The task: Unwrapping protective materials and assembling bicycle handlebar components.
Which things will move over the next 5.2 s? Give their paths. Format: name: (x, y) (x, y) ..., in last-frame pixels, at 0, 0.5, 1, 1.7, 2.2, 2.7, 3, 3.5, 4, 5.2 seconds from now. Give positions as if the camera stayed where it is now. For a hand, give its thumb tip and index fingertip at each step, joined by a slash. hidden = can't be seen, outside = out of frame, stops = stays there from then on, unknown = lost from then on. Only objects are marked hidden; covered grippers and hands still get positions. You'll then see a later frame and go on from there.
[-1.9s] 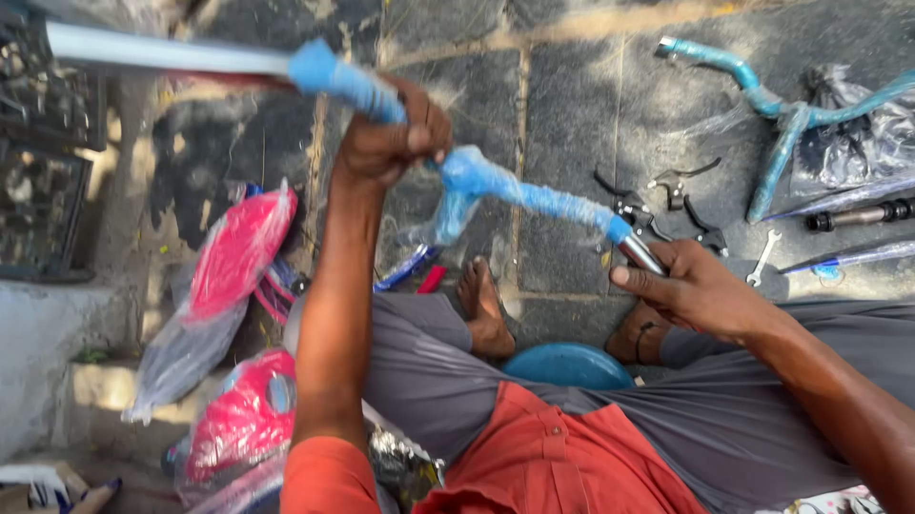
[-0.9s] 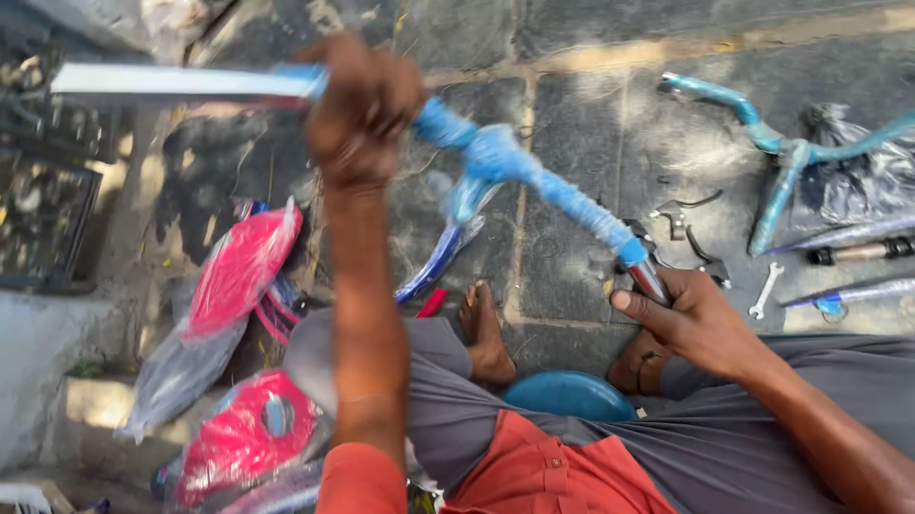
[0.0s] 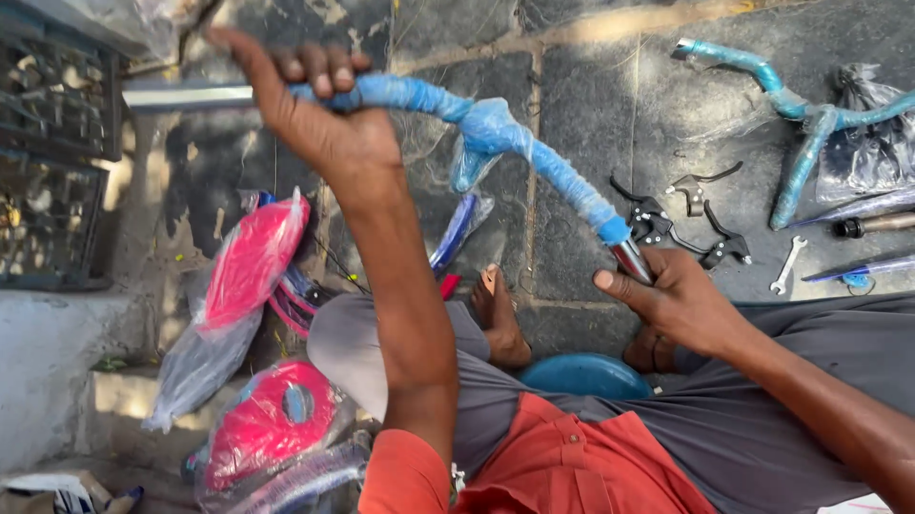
chrome handlebar with blue wrapping: (489, 127) (476, 181) (534, 190) (699, 191) (712, 224) (691, 232) (731, 222) (828, 252) (744, 294) (753, 303)
left hand: (240, 54)/(293, 61) (367, 90)/(383, 106) (472, 175)/(490, 180) (527, 209)/(533, 217) (543, 257)/(579, 260) (582, 255)/(577, 238) (558, 263)/(553, 233) (555, 286)/(560, 252) (589, 288)/(594, 280) (584, 304)/(596, 280)
right hand: (606, 283)/(647, 303) (610, 284)/(649, 305) (795, 149)/(721, 199) (644, 214)/(661, 207) (680, 217)/(677, 235) (675, 216)/(661, 238) (693, 218)/(693, 221) (778, 247)/(793, 237) (668, 275)/(708, 263) (690, 279)/(726, 277)

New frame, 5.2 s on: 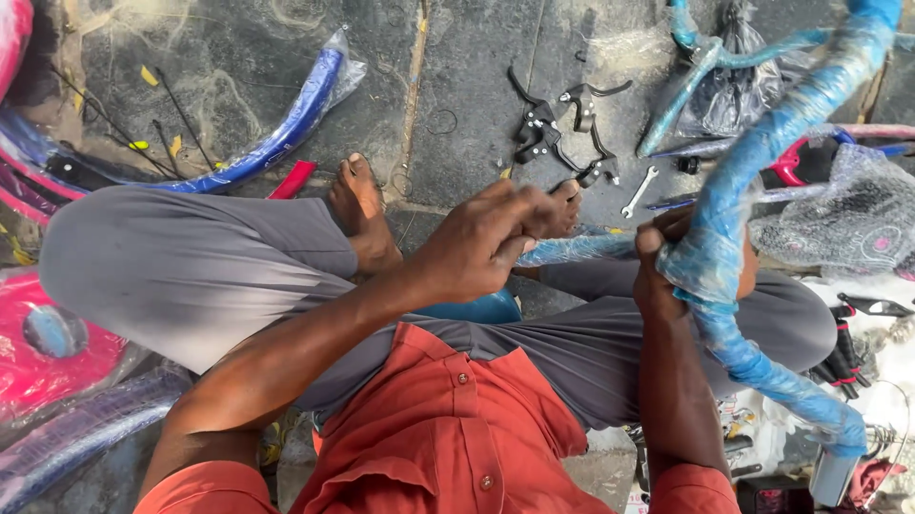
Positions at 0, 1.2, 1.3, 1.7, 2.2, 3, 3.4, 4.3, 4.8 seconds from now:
chrome handlebar with blue wrapping: (703, 260) (770, 137) (748, 128) (714, 101) (734, 104) (755, 161) (752, 145) (791, 124) (750, 92)
blue plastic wrapping strip: hidden hidden hidden hidden hidden (456, 81) (440, 73) (608, 22) (567, 232)
left hand: (522, 235)/(548, 214) (494, 221)/(506, 151) (566, 218)/(603, 183) (586, 177)/(594, 169) (326, 171)/(337, 69) (350, 15)/(349, 5) (451, 222)/(475, 181) (417, 156)/(396, 186) (532, 283)/(510, 288)
right hand: (638, 220)/(666, 220) (724, 126)/(748, 107) (704, 123)/(713, 122) (685, 84)/(693, 86) (740, 63)/(744, 85) (732, 109)/(734, 133) (722, 109)/(705, 104) (769, 103)/(762, 115) (706, 92)/(710, 109)

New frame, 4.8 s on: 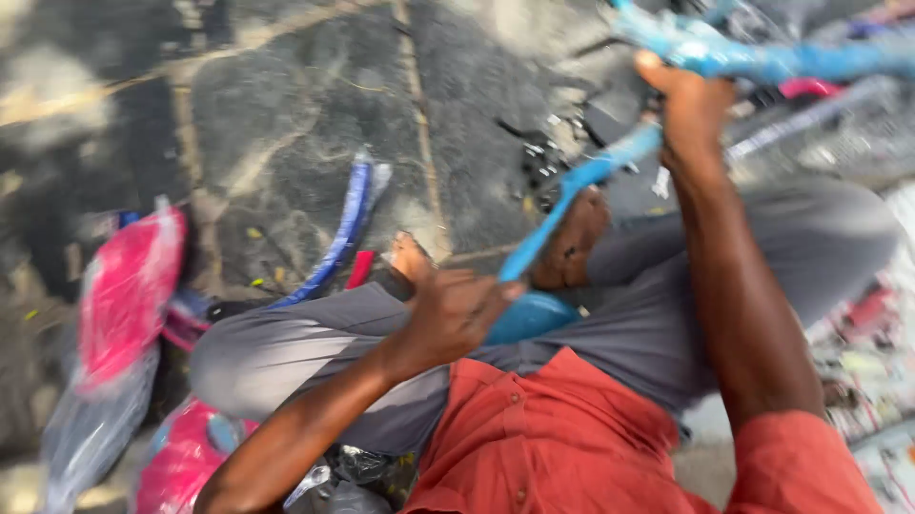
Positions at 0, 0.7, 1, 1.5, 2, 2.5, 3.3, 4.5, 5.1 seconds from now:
chrome handlebar with blue wrapping: (696, 50) (645, 98) (680, 87) (725, 135) (669, 188) (662, 192) (703, 126) (717, 139) (649, 133)
blue plastic wrapping strip: (536, 240) (453, 205) (435, 173) (508, 237) (529, 224) (495, 229) (441, 306) (467, 250) (495, 212)
left hand: (513, 292)/(506, 304) (396, 140)/(408, 160) (378, 119)/(363, 144) (479, 196)/(488, 176) (483, 214)/(483, 160) (459, 214)/(448, 185) (483, 249)/(487, 242) (570, 295)/(574, 263) (503, 212)/(468, 236)
right hand: (653, 70)/(666, 82) (588, 113)/(601, 110) (600, 117)/(606, 133) (656, 122)/(670, 101) (618, 147)/(656, 130) (616, 153)/(654, 160) (628, 118)/(660, 87) (658, 133)/(662, 130) (590, 142)/(600, 139)

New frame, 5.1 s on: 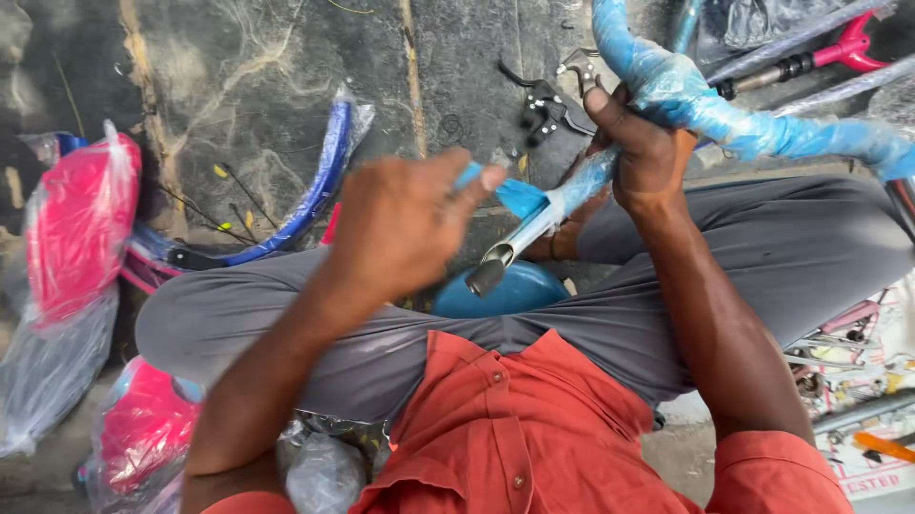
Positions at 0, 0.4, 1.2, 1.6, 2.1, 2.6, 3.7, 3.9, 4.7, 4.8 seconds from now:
chrome handlebar with blue wrapping: (668, 86) (677, 80) (723, 30) outside outside outside outside outside (539, 53) (524, 77)
blue plastic wrapping strip: (512, 193) (554, 231) (570, 240) (543, 277) (559, 183) (317, 146) stops
left hand: (501, 174)/(460, 199) (576, 300)/(566, 302) (563, 302)/(550, 295) (605, 89)/(602, 97) (574, 170)/(556, 214) (461, 153)/(437, 120) (512, 89)/(508, 89) (468, 151)/(479, 164) (455, 68)/(448, 68) (456, 57)/(452, 67)
right hand: (601, 95)/(611, 91) (611, 65)/(615, 85) (663, 21)/outside outside outside outside outside outside (483, 60)/(518, 50) (472, 78)/(513, 54)

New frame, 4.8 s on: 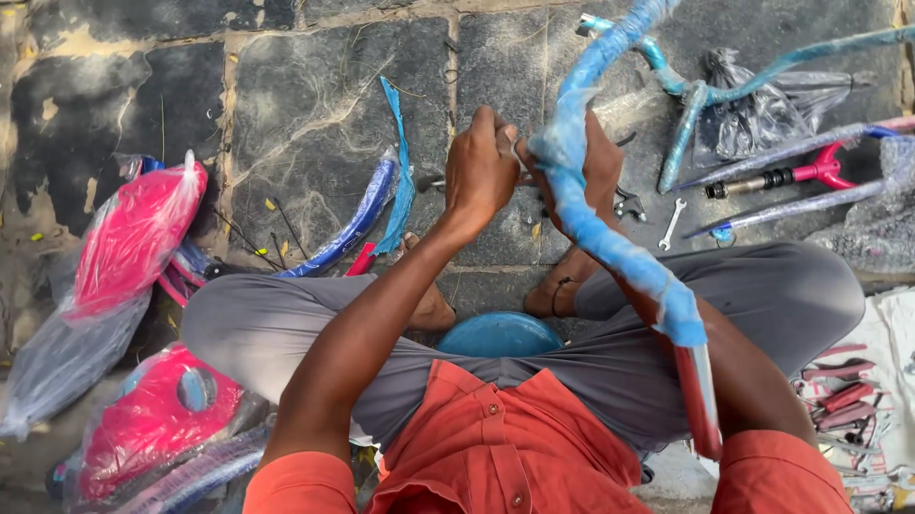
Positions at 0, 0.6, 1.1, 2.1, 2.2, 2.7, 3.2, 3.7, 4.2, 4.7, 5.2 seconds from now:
chrome handlebar with blue wrapping: (560, 146) (652, 85) (682, 67) (685, 100) (655, 95) (531, 214) (518, 181) (509, 169) (492, 166) (467, 127) (477, 206)
left hand: (506, 132)/(501, 139) (537, 177)/(534, 179) (512, 147)/(553, 116) (321, 175)/(303, 133) (378, 152)/(363, 134) (384, 157)/(418, 160) (364, 143)/(405, 146) (379, 127)/(396, 129) (363, 155)/(371, 155) (434, 194)/(439, 190) (469, 228)/(476, 225)
right hand: (523, 139)/(555, 129) (597, 93)/(580, 107) (640, 53)/(634, 69) (643, 96)/(613, 116) (626, 91)/(597, 105) (507, 208)/(507, 214) (505, 234)/(502, 227) (506, 227)/(508, 214) (514, 222)/(530, 177) (553, 151)/(562, 129) (520, 202)/(521, 187)

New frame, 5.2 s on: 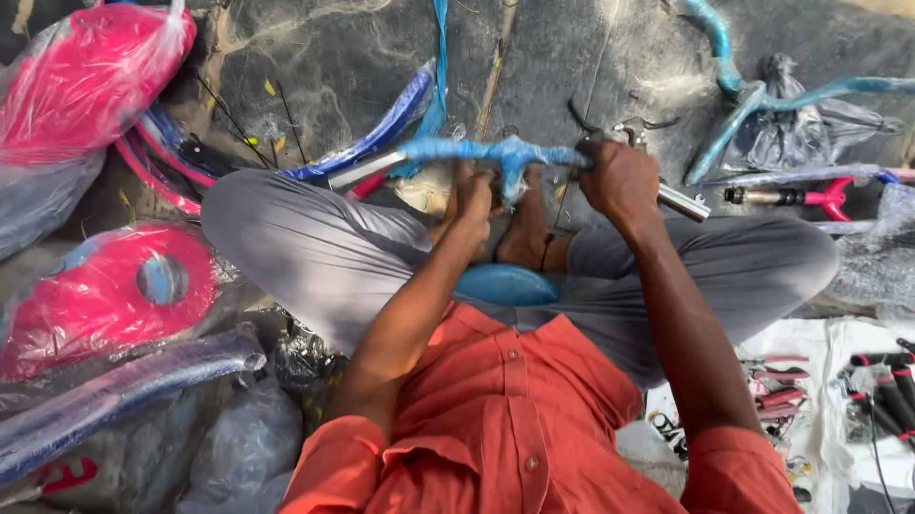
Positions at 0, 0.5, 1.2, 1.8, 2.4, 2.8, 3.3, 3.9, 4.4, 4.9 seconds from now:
chrome handlebar with blue wrapping: (512, 154) (519, 144) (517, 146) (527, 141) (521, 137) (520, 136) (507, 144) (508, 152) (514, 150) (508, 155)
left hand: (489, 174)/(495, 172) (496, 180)/(501, 177) (499, 183)/(489, 188) (513, 186)/(510, 173) (495, 176)/(496, 167) (496, 176)/(485, 167) (478, 171)/(478, 178) (473, 156)/(465, 189) (470, 156)/(458, 185) (496, 182)/(485, 203)
right hand: (573, 166)/(578, 150) (584, 168)/(592, 148) (578, 174)/(586, 153) (582, 168)/(588, 150) (560, 156)/(580, 149) (574, 162)/(584, 137) (557, 170)/(570, 146) (559, 189)/(568, 165) (571, 177)/(577, 161) (568, 182)/(574, 158)

